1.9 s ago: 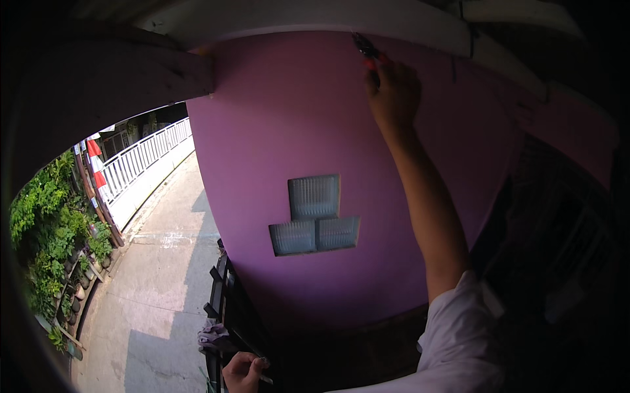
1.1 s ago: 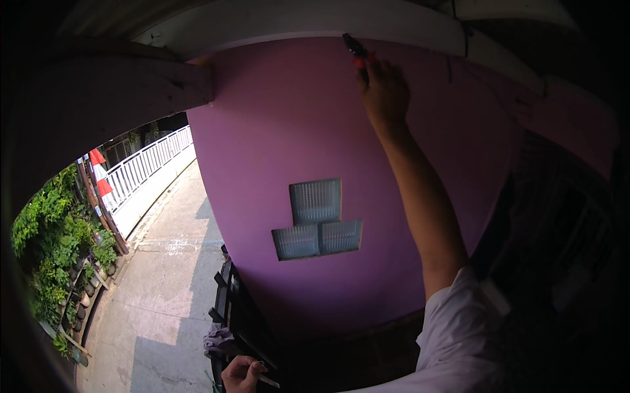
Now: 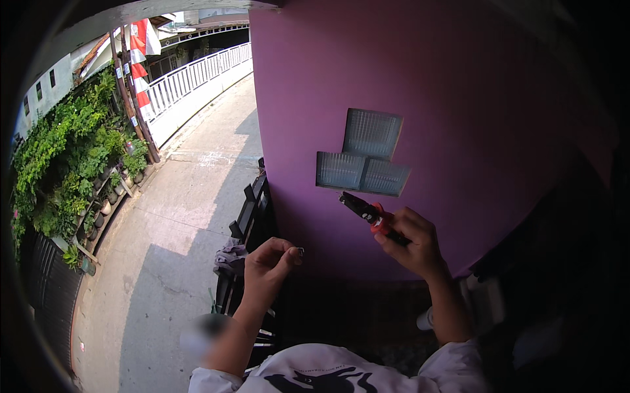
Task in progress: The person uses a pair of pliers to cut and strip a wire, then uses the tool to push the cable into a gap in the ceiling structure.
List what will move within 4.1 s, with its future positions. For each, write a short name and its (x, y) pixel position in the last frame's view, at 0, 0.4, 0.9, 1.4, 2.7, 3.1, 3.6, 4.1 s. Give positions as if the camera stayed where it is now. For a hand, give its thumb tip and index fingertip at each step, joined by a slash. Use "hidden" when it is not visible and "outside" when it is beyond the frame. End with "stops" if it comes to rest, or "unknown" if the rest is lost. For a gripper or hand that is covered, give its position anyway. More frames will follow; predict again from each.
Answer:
red and black pliers: (377, 218) (362, 255) (350, 263) (344, 265) (383, 247) (379, 258) (379, 258) (395, 236)
bunch of small metal wire bits: (299, 252) (311, 254) (307, 258) (302, 260) (285, 271) (295, 277) (278, 282) (279, 296)
left hand: (297, 250)/(296, 254) (307, 256)/(303, 257) (304, 262)/(300, 258) (301, 264)/(297, 259) (281, 271)/(280, 271) (288, 276)/(290, 278) (272, 282)/(275, 283) (273, 295)/(273, 296)
right hand: (383, 232)/(390, 226) (371, 273)/(389, 265) (363, 281)/(379, 271) (355, 282)/(368, 270) (383, 260)/(394, 264) (382, 269)/(383, 274) (382, 267)/(382, 272) (399, 242)/(403, 247)

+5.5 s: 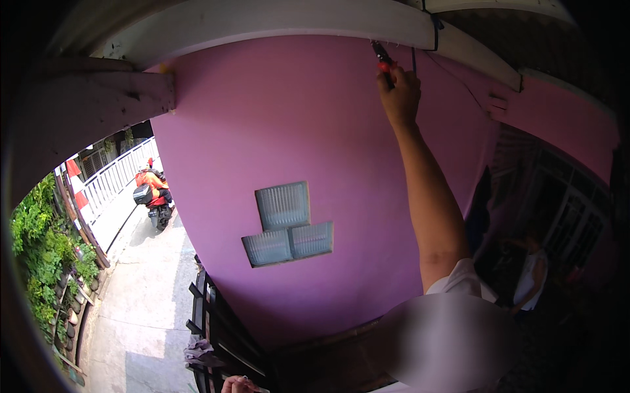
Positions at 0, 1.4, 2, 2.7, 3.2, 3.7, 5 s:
red and black pliers: (384, 64) (370, 64) (351, 181) (380, 66) (372, 65) (375, 64) (378, 76)
left hand: (242, 378)/(243, 378) (247, 377)/(249, 377) (248, 351)/(251, 352) (254, 356)/(257, 358) (250, 360)/(252, 363) stops
right hand: (379, 75)/(390, 69) (372, 63)/(372, 75) (347, 188)/(352, 199) (382, 62)/(375, 79) (375, 61)/(371, 76) (376, 59)/(377, 79) (370, 82)/(370, 93)

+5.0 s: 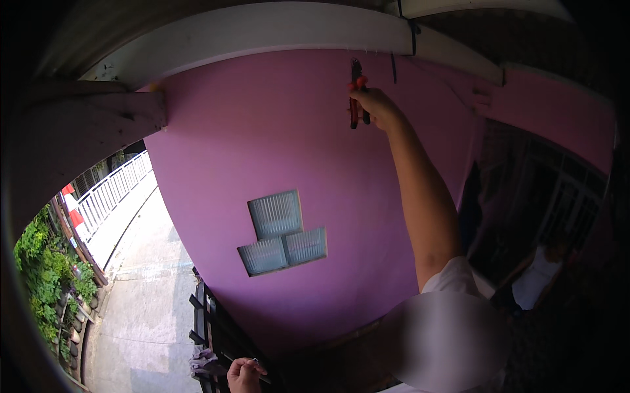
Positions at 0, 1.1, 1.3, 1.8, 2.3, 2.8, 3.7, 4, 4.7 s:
red and black pliers: (358, 84) (346, 84) (354, 82) (352, 74) (354, 73) (347, 117) (348, 81) (347, 77) (351, 73)
bunch of small metal wire bits: (255, 362) (248, 364) (250, 363) (250, 362) (249, 363) (255, 366) (248, 364) (246, 365) (243, 367)
left hand: (254, 360)/(255, 361) (248, 363)/(250, 366) (249, 363)/(251, 365) (249, 362)/(251, 364) (248, 362)/(250, 365) (253, 365)/(254, 367) (248, 363)/(250, 365) (246, 364)/(247, 366) (242, 366)/(245, 368)
right hand: (350, 91)/(351, 102) (342, 81)/(337, 86) (344, 82)/(342, 88) (345, 75)/(342, 80) (346, 70)/(344, 83) (341, 114)/(343, 129) (341, 79)/(337, 88) (340, 74)/(335, 85) (341, 68)/(339, 84)

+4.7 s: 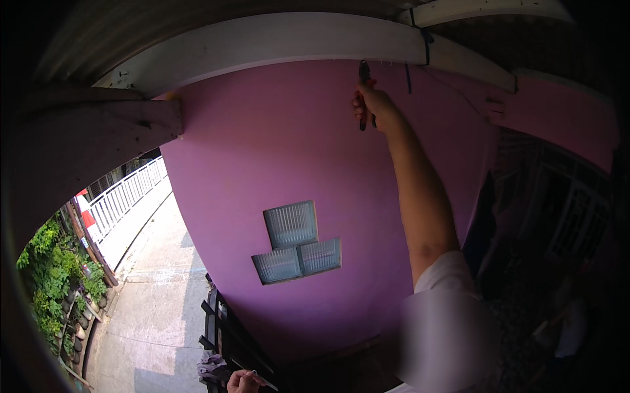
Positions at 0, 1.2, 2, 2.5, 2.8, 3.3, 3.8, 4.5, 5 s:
red and black pliers: (365, 84) (367, 84) (307, 261) (310, 336) (318, 344) (334, 352) (332, 359) (355, 362) (383, 371)
bunch of small metal wire bits: (253, 372) (250, 365) (242, 346) (271, 336) (282, 344) (300, 352) hidden hidden (335, 356)
left hand: (252, 372)/(255, 374) (242, 367)/(246, 367) (238, 347)/(240, 349) (267, 337)/(267, 338) (278, 345)/(277, 345) (298, 357)/(296, 352) (301, 361)/(300, 357) (326, 359)/(325, 356) (332, 358)/(329, 357)
right hand: (355, 80)/(354, 96) (359, 85)/(363, 97) (296, 266)/(306, 272) (311, 341)/(317, 332) (318, 350)/(324, 341) (337, 356)/(341, 346) (339, 363)/(342, 351) (364, 365)/(363, 342) (378, 375)/(382, 373)

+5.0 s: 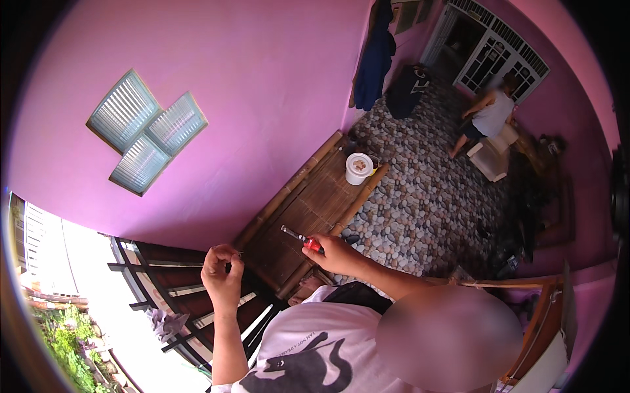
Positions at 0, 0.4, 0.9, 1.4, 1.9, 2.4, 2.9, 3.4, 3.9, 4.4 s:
red and black pliers: (308, 242) (339, 237) (331, 167) outside hidden hidden hidden (151, 38) (194, 209) (205, 237)
bunch of small metal wire bits: (239, 254) (248, 270) (241, 279) (220, 295) (211, 310) (211, 309) (213, 314) (210, 310) (192, 272) (199, 273)
left hand: (239, 258)/(234, 260) (247, 271)/(243, 275) (239, 277)/(237, 278) (220, 293)/(216, 292) (211, 308)/(206, 307) (211, 309)/(205, 306) (212, 314)/(206, 311) (206, 308)/(205, 306) (192, 273)/(191, 278) (199, 273)/(199, 278)
right hand: (305, 251)/(309, 244) (331, 244)/(337, 244) (325, 171)/(326, 174) outside unknown

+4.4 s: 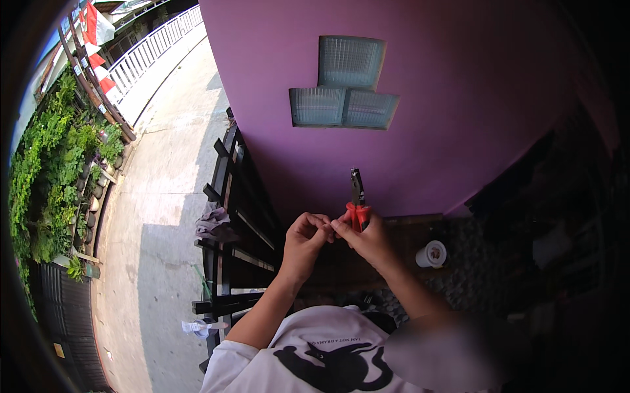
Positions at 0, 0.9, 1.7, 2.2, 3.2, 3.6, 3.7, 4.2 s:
red and black pliers: (357, 206) (348, 209) (347, 213) (322, 238) (335, 233) (347, 224) (346, 232) (347, 234)
bunch of small metal wire bits: (330, 225) (319, 227) (315, 230) (305, 246) (309, 243) (304, 239) (304, 237) (306, 243)
left hand: (330, 225)/(325, 228) (318, 227)/(317, 229) (299, 221)/(315, 221) (271, 218)/(310, 208) (273, 216)/(310, 207) (268, 212)/(304, 202) (268, 209)/(303, 200) (301, 221)/(310, 213)
right hand: (335, 224)/(343, 220) (325, 224)/(333, 223) (322, 226)/(329, 219) (310, 243)/(317, 232) (324, 240)/(328, 230) (341, 238)/(339, 228) (345, 244)/(343, 231) (354, 249)/(348, 230)

